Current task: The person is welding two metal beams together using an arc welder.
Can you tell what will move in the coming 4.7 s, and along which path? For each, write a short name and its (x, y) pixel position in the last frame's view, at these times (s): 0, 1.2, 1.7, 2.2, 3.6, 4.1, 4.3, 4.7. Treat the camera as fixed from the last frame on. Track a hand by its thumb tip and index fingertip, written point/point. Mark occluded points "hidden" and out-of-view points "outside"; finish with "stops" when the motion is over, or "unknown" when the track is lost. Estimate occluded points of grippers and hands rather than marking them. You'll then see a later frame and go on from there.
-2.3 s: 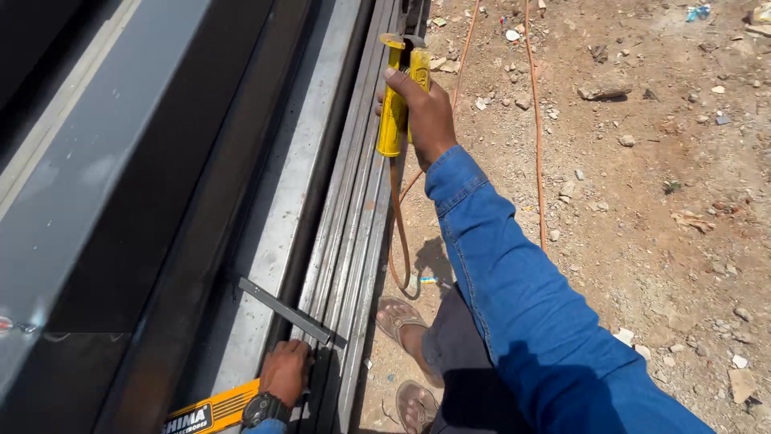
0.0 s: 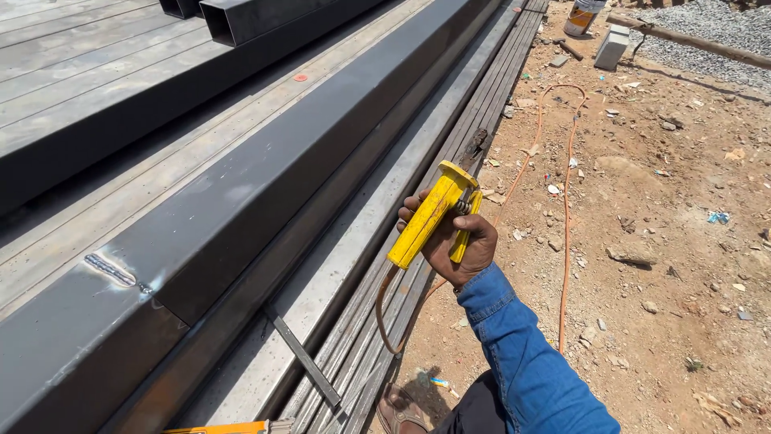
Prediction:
yellow electrode holder with cable: (438, 205) (365, 254) (365, 279) (400, 318) (376, 235) (327, 306) (328, 311) (333, 312)
welding electrode rod: hidden hidden hidden (251, 348) (248, 351) (158, 406) (145, 408) (134, 413)
right hand: (460, 219)/(422, 191) (376, 272)/(368, 255) (382, 293)/(372, 277) (402, 325)/(405, 314) (394, 251)/(367, 222) (322, 320)/(326, 315) (324, 324)/(331, 320) (325, 328)/(333, 321)

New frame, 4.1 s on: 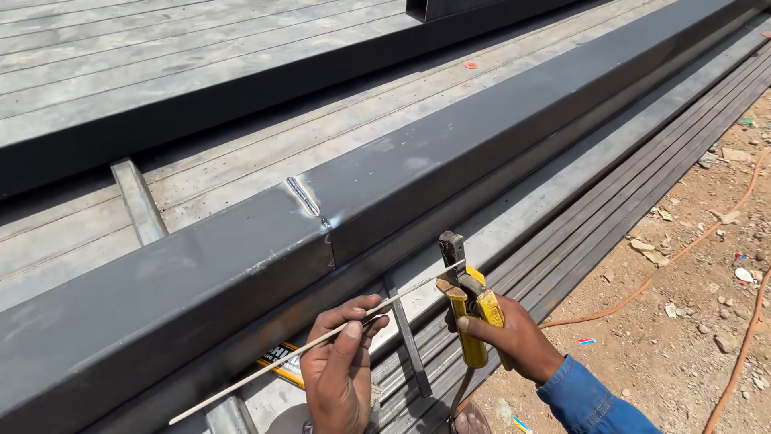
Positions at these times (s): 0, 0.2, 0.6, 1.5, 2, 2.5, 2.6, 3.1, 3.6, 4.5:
yellow electrode holder with cable: (467, 309) (466, 314) (472, 317) (481, 309) (481, 305) (482, 302) (481, 305) (477, 307) (481, 339) outside
welding electrode rod: (317, 341) (308, 338) (299, 338) (299, 351) (296, 344) (296, 340) (293, 340) (291, 343) (299, 320) outside
left hand: (346, 326)/(355, 312) (338, 323)/(346, 310) (331, 323)/(340, 310) (345, 326)/(354, 313) (339, 322)/(349, 309) (334, 322)/(342, 308) (332, 321)/(340, 309) (337, 322)/(345, 312) (324, 315)/(333, 302) outside
right hand: (463, 322)/(459, 315) (464, 327)/(461, 323) (465, 332)/(465, 325) (466, 325)/(480, 311) (464, 325)/(483, 309) (472, 323)/(485, 315) (472, 323)/(483, 315) (466, 324)/(477, 312) (498, 364)/(478, 312) outside/(449, 395)

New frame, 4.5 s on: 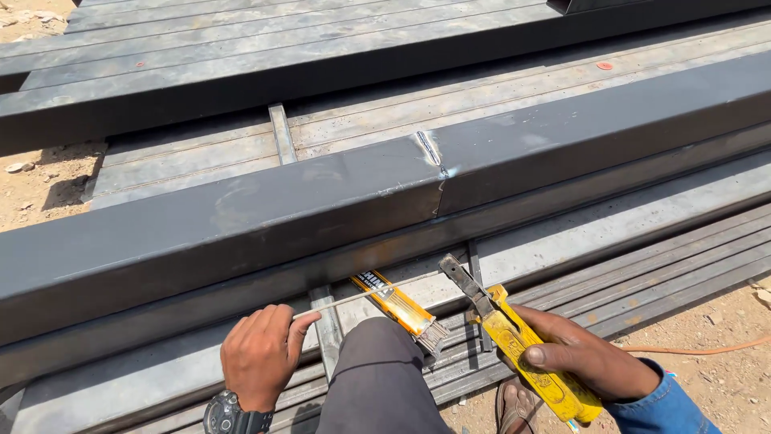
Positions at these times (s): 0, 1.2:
yellow electrode holder with cable: (516, 341) (576, 420)
welding electrode rod: (337, 303) (435, 269)
left hand: (314, 311)/(284, 326) (387, 255)/(359, 256)
right hand: (529, 348)/(500, 314) outside/(604, 420)

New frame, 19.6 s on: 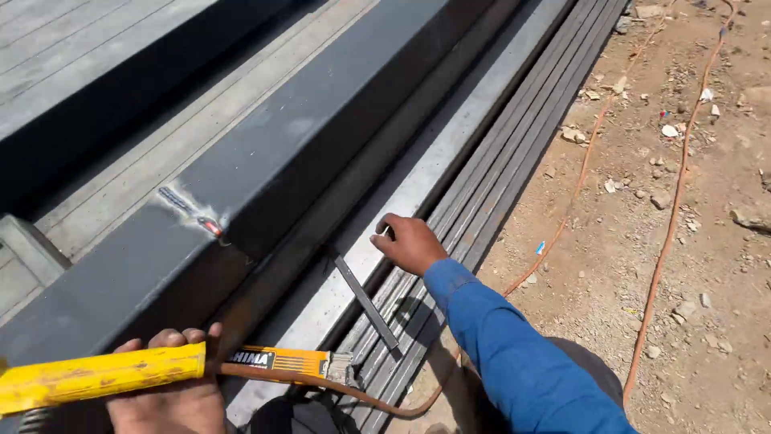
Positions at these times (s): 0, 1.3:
yellow electrode holder with cable: (84, 379) outside
L-shaped steel chipping hammer: (365, 303) (324, 154)
left hand: (104, 389)/(142, 350) outside/(18, 433)
right hand: (374, 240)/(384, 234) (308, 304)/(323, 299)

